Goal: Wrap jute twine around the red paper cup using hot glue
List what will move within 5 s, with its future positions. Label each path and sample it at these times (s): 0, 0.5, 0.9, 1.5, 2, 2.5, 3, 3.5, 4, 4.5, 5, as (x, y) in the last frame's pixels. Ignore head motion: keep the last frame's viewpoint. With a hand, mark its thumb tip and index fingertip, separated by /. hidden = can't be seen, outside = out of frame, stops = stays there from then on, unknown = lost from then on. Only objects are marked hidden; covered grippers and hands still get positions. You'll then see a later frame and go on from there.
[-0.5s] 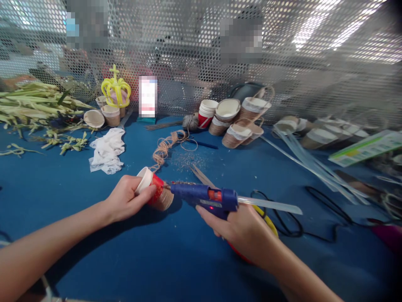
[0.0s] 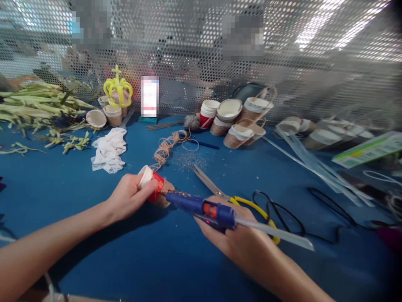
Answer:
red paper cup partly wrapped in twine: (157, 186) (157, 185) (157, 186) (158, 189) (159, 189) (158, 189) (160, 192) (164, 205) stops
blue hot glue gun: (206, 208) (203, 214) (200, 217) (208, 193) (208, 192) (223, 175) (225, 156) (225, 166) stops
loose bundle of jute twine: (166, 147) (166, 147) (166, 147) (166, 147) (166, 147) (166, 147) (166, 147) (166, 147) (171, 153) stops
left hand: (156, 183)/(158, 193) (155, 182)/(156, 194) (155, 181)/(154, 194) (155, 184)/(147, 199) (156, 186)/(144, 199) (157, 184)/(145, 197) (157, 192)/(142, 205) (163, 214)/(153, 224) (162, 190)/(161, 198) (163, 193)/(160, 203) (161, 193)/(158, 204)

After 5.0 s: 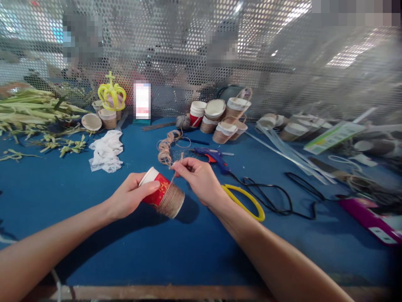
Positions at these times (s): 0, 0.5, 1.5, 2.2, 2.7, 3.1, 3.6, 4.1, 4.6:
red paper cup partly wrapped in twine: (163, 193) (162, 191) (156, 175) (157, 174) (158, 170) (158, 179) (164, 194) (164, 201) (163, 199)
left hand: (161, 183)/(159, 193) (159, 182)/(161, 191) (150, 163)/(160, 164) (152, 166)/(161, 163) (154, 169)/(161, 165) (158, 170)/(160, 171) (167, 190)/(165, 193) (167, 187)/(154, 201) (166, 187)/(155, 200)
right hand: (173, 163)/(173, 169) (171, 166)/(172, 174) (174, 161)/(168, 167) (160, 179)/(166, 159) (169, 169)/(169, 158) (170, 192)/(169, 169) (179, 178)/(165, 174) (174, 189)/(157, 181) (181, 172)/(172, 171)

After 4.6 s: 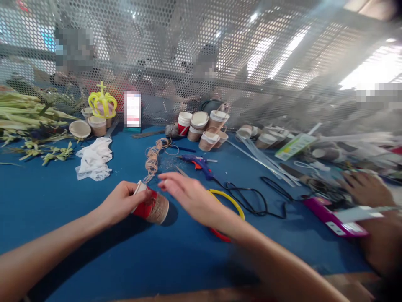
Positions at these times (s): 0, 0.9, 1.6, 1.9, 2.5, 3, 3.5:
red paper cup partly wrapped in twine: (151, 205) (147, 192) stops
blue hot glue gun: (199, 164) (195, 173) (186, 198) (185, 202) (186, 203) (186, 205) (190, 198)
left hand: (154, 192)/(144, 207) (146, 182)/(141, 197) (145, 180)/(153, 188) (145, 180)/(152, 190) (145, 182)/(150, 190) (145, 183)/(153, 191) (150, 183)/(154, 191)
right hand: (168, 178)/(160, 176) (184, 185)/(184, 188) (179, 206)/(181, 209) (180, 212)/(184, 214) (180, 212)/(186, 216) (182, 212)/(185, 216) (185, 205)/(183, 209)

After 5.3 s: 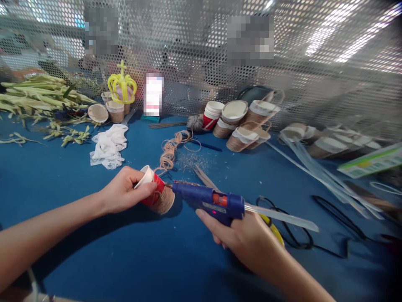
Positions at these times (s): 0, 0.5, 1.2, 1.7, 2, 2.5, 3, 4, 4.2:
red paper cup partly wrapped in twine: hidden (156, 191) (155, 189) (155, 188) (154, 190) (157, 192) (156, 188) (162, 212) (164, 239)
blue hot glue gun: (212, 201) (211, 200) (209, 213) (207, 224) (208, 214) (211, 199) (243, 167) (236, 171) (236, 171)
loose bundle of jute twine: (170, 150) (170, 150) (170, 150) (170, 150) (170, 150) (170, 150) (170, 150) (175, 143) (173, 137)
right hand: (223, 220)/(194, 217) (202, 207)/(196, 214) unknown

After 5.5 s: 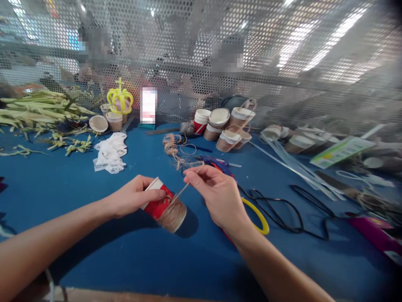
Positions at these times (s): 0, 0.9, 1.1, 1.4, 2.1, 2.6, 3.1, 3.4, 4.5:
red paper cup partly wrapped in twine: (165, 206) (167, 207) (168, 207) (167, 205) (167, 204) (159, 184) (158, 185) (156, 182) (163, 202)
left hand: (168, 193)/(167, 199) (167, 202)/(166, 210) (166, 203)/(164, 212) (164, 202)/(156, 214) (166, 196)/(163, 204) (160, 171)/(162, 177) (157, 163)/(162, 173) (160, 170)/(161, 175) (171, 189)/(160, 200)
right hand: (187, 171)/(186, 175) (177, 176)/(176, 182) (175, 179)/(174, 185) (174, 181)/(174, 186) (172, 180)/(170, 187) (163, 191)/(169, 172) (162, 200)/(171, 174) (163, 196)/(169, 174) (169, 181)/(156, 188)

